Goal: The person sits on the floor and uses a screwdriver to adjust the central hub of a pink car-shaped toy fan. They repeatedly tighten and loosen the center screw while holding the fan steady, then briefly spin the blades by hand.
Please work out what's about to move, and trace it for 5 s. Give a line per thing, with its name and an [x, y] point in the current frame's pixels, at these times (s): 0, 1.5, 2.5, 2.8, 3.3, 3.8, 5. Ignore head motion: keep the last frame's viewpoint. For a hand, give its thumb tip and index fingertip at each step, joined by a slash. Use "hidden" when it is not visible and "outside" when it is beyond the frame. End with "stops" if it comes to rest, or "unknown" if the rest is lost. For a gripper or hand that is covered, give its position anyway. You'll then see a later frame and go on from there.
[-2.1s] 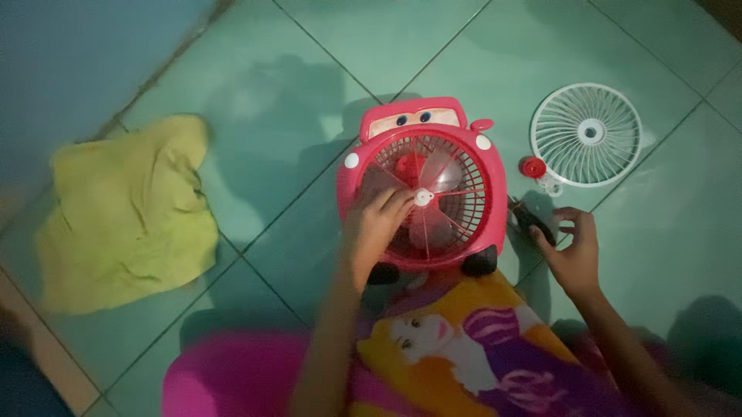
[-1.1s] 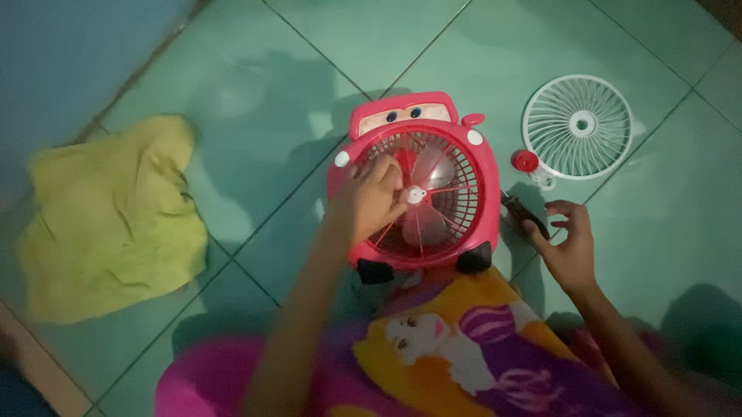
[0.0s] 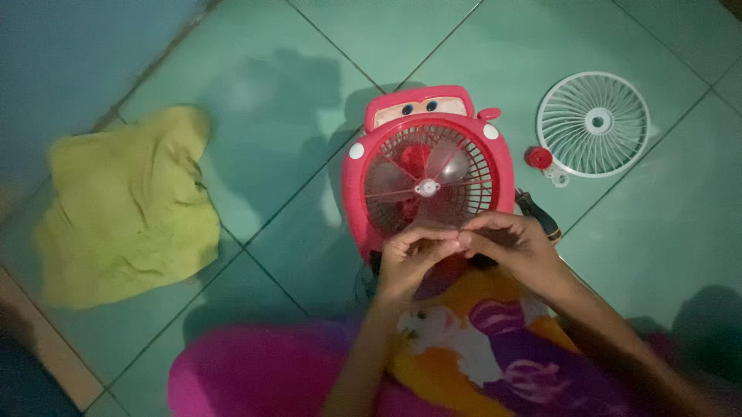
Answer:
left hand: [450, 243]/[452, 234] [441, 213]/[437, 205] [422, 202]/[402, 200] [424, 203]/[403, 198] [422, 202]/[403, 196] [424, 202]/[404, 193] [428, 200]/[412, 186]
right hand: [468, 240]/[460, 233] [574, 195]/[572, 191] [574, 175]/[581, 170] [571, 178]/[570, 170] [572, 174]/[572, 161] [567, 175]/[570, 163] [570, 175]/[566, 164]

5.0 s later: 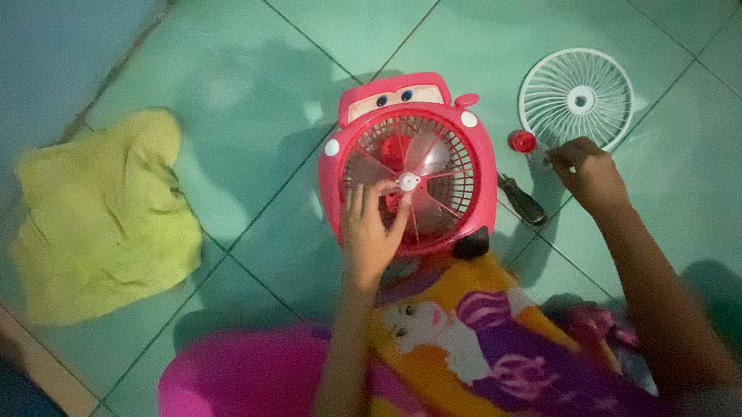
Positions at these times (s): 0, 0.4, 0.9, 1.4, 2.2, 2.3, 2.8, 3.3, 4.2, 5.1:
small white hub cap: [408, 182] [408, 182] [408, 182] [408, 182] [417, 167] [443, 154] [585, 150] [574, 172] hidden hidden
left hand: [409, 199]/[391, 185] [408, 198]/[393, 185] [407, 199]/[392, 186] [396, 201]/[389, 195] [398, 200]/[384, 202] [402, 203]/[386, 204] [399, 209]/[388, 208] [401, 202]/[386, 201] [399, 202]/[386, 201] [390, 198]/[369, 190]
right hand: [556, 165]/[551, 153] [553, 165]/[552, 158] [551, 171]/[550, 160] [516, 162]/[520, 151] [420, 180]/[419, 160] [445, 166]/[448, 147] [583, 160]/[595, 153] [580, 177]/[585, 170] [559, 173]/[578, 164] [528, 197]/[547, 178]

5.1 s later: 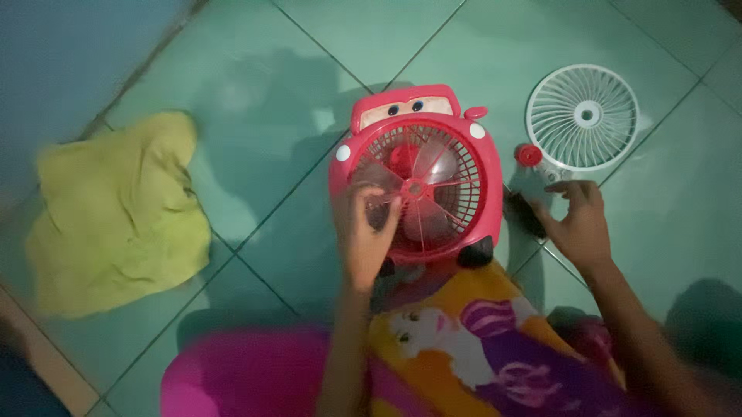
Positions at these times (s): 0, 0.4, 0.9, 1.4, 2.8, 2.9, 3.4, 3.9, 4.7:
pink car-shaped fan: [415, 182] [417, 185] [418, 186] [379, 142] [401, 145] [401, 147] [397, 181] [394, 192] [378, 185]
bundled grey power cord: hidden hidden hidden [350, 230] [325, 134] [323, 128] [349, 87] [326, 108] [326, 108]
left hand: [397, 202]/[377, 193] [358, 178]/[319, 160] [356, 171]/[336, 152] [315, 149]/[283, 109] [322, 158]/[319, 157] [311, 134]/[303, 136] [330, 97]/[316, 75] [393, 185]/[374, 183] [424, 199]/[386, 149]
right hand: [532, 207]/[552, 189] [481, 146]/[489, 140] [476, 165]/[483, 153] [455, 162]/[456, 110] [470, 195]/[482, 165] [470, 200]/[482, 167] [478, 221]/[482, 202] [468, 210]/[460, 193] [523, 246]/[550, 222]

